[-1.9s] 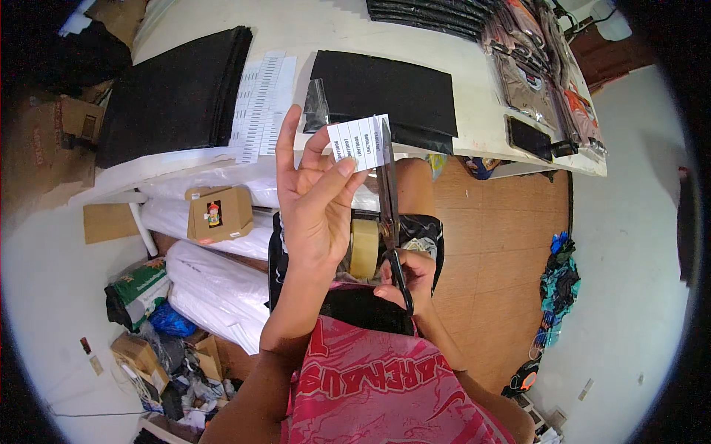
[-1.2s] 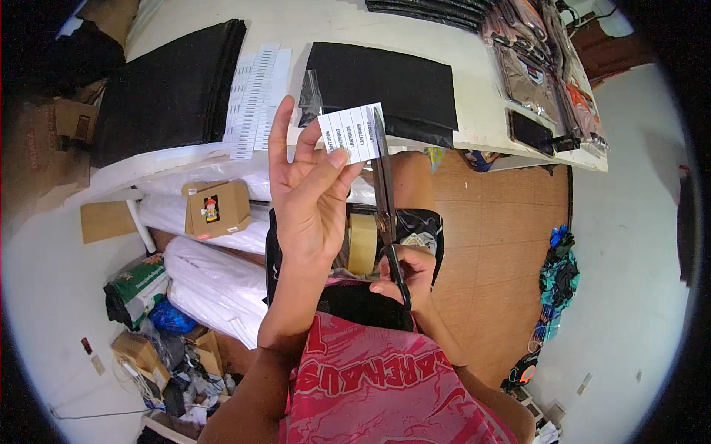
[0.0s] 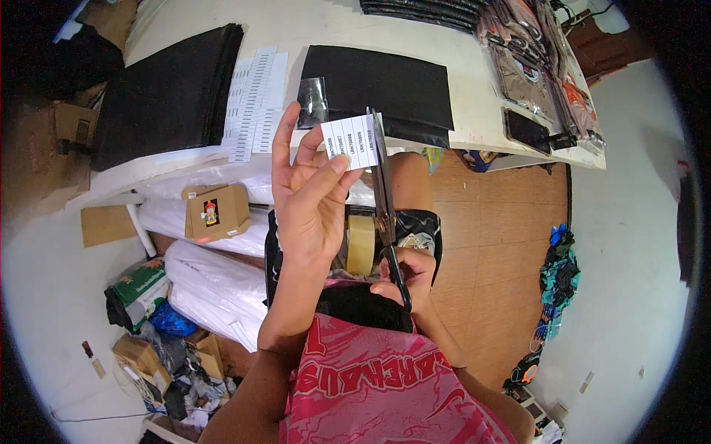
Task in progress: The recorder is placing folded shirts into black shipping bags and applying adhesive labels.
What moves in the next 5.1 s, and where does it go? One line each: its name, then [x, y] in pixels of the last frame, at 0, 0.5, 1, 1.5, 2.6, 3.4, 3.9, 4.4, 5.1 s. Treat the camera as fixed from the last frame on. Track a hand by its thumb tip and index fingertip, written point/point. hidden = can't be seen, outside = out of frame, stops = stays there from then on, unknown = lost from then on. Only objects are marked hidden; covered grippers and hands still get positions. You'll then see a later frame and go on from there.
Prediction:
large black-handled scissors: [386, 222] [382, 180] [408, 154] [391, 154] [475, 106] [473, 100] stops
small white sheet of printed labels: [351, 142] [358, 103] [314, 107] [311, 134] [360, 190] [299, 138] [270, 116] stops
piece of clear tape: [313, 101] [319, 84] hidden hidden [316, 120] [386, 127] [404, 122] [388, 120] [379, 109]
left hand: [340, 159]/[295, 107] [349, 116]/[316, 87] [309, 118]/[276, 99] [306, 146]/[269, 121] [352, 200]/[313, 130] [348, 204]/[318, 139] [264, 112]/[259, 87] [372, 124]/[372, 105] [377, 128]/[377, 122]
right hand: [365, 288]/[389, 277] [367, 233]/[379, 235] [395, 188]/[401, 206] [385, 198]/[393, 215] [454, 132]/[464, 120] [408, 131]/[412, 125] [413, 123]/[418, 113] [399, 126]/[397, 114] [385, 102]/[380, 94]

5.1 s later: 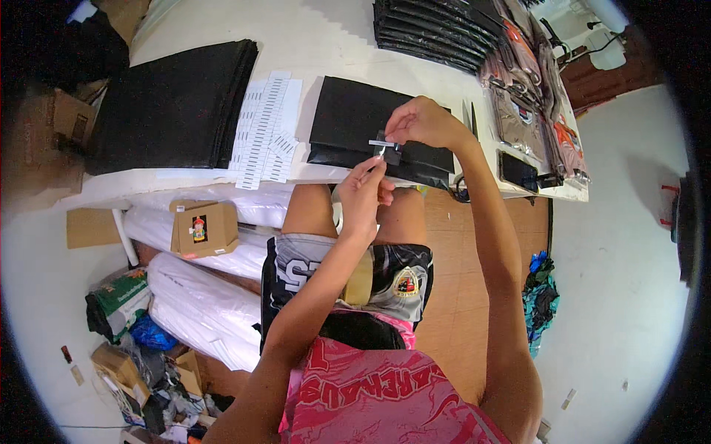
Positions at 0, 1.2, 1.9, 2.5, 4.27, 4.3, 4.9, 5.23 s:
tiny white label strip: [381, 143] [381, 143] [379, 143] [393, 164] [375, 154] stops
piece of clear tape: [386, 148] [380, 143] [380, 145] [387, 166] [382, 150] stops
left hand: [383, 167]/[383, 160] [359, 159]/[379, 157] [357, 157]/[377, 155] [368, 167]/[368, 162] [358, 140]/[360, 133] stops
right hand: [392, 142]/[388, 133] [383, 141]/[382, 132] [384, 142]/[382, 134] [397, 168]/[397, 162] [368, 168]/[364, 162] stops

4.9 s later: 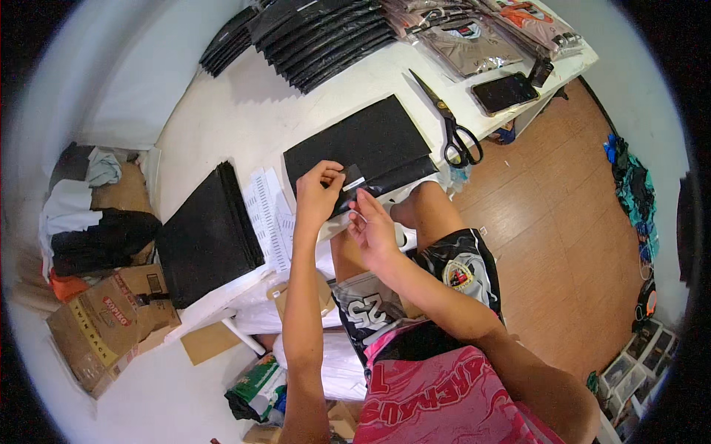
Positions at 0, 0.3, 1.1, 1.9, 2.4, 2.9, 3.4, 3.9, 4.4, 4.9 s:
tiny white label strip: [353, 184] [355, 183] [352, 184] [346, 187] [351, 190] [352, 193] [352, 193] [352, 193] [333, 110] [318, 47]
filled, folded black shipping bag: [358, 153] [358, 153] [358, 153] [358, 153] [358, 153] [358, 153] [358, 153] [355, 155] [351, 150] [311, 56]
left hand: [342, 176]/[339, 168] [344, 176]/[341, 169] [347, 182]/[335, 170] [351, 194]/[344, 181] [350, 198]/[349, 187] [345, 221]/[327, 202] [359, 218]/[336, 189] [344, 211]/[337, 184] [307, 183]/[303, 168] [242, 76]/[238, 64]
right hand: [362, 195]/[358, 191] [363, 197]/[359, 191] [368, 212]/[363, 197] [370, 183]/[363, 175] [376, 188]/[366, 183] [395, 213]/[375, 183] [387, 210]/[375, 169] [409, 179]/[388, 164] [402, 148]/[382, 133] [360, 0]/outside

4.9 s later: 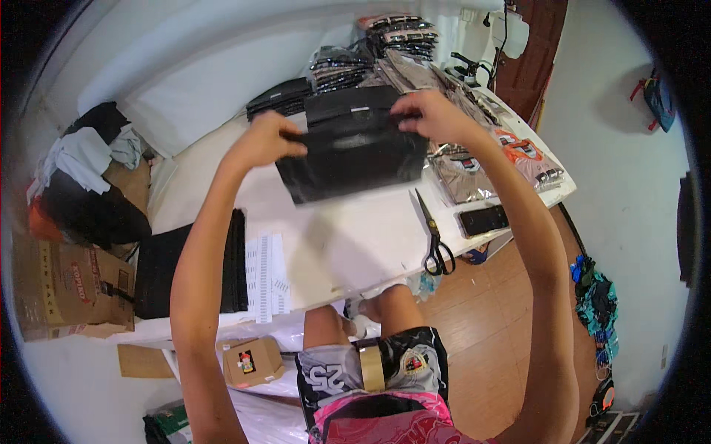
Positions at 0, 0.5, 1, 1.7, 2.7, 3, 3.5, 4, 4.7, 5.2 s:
tiny white label strip: [356, 149] [358, 107] [352, 102] stops
filled, folded black shipping bag: [352, 158] [354, 102] [353, 101] stops
left hand: [299, 151]/[298, 139] [329, 129]/[333, 117] [321, 131]/[318, 110] [222, 274]/[213, 268] [231, 280]/[221, 276] [231, 285]/[221, 278] [231, 286]/[222, 281] [231, 287]/[223, 284] [224, 289]/[222, 284] [231, 293]/[225, 287]
right hand: [404, 129]/[394, 114] [394, 121]/[389, 115] [391, 132]/[391, 117] [364, 241]/[365, 234] [370, 238]/[370, 232] stops

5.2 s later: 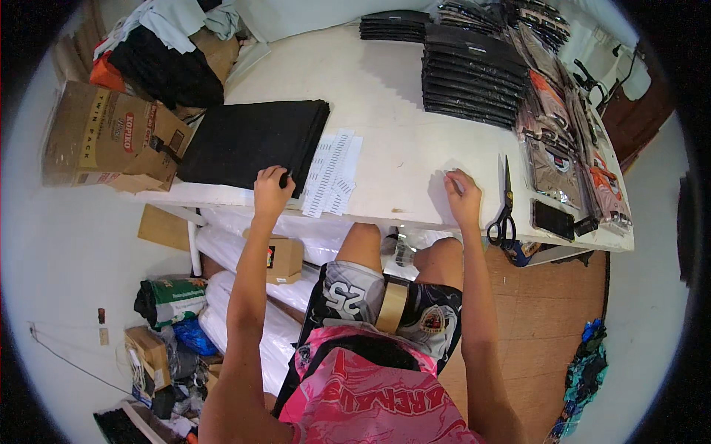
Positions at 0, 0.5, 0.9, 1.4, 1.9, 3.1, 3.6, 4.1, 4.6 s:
empty black shipping bag: [252, 143] [252, 143] [253, 143] [252, 143] [251, 143] [306, 135] [391, 112] [385, 110] [434, 136]
left hand: [287, 178]/[283, 170] [280, 184]/[279, 171] [275, 186]/[277, 171] [273, 183]/[273, 176] [267, 176]/[262, 172] [393, 88]/[394, 88] [418, 149]/[422, 128] [401, 167]/[404, 150] [411, 151]/[407, 141]
right hand: [448, 180]/[449, 174] [448, 180]/[449, 174] [448, 179]/[449, 175] [448, 179]/[449, 175] [447, 179]/[449, 175] [453, 184]/[455, 181] [448, 185]/[453, 177] [428, 184]/[433, 173] [406, 173]/[421, 163]

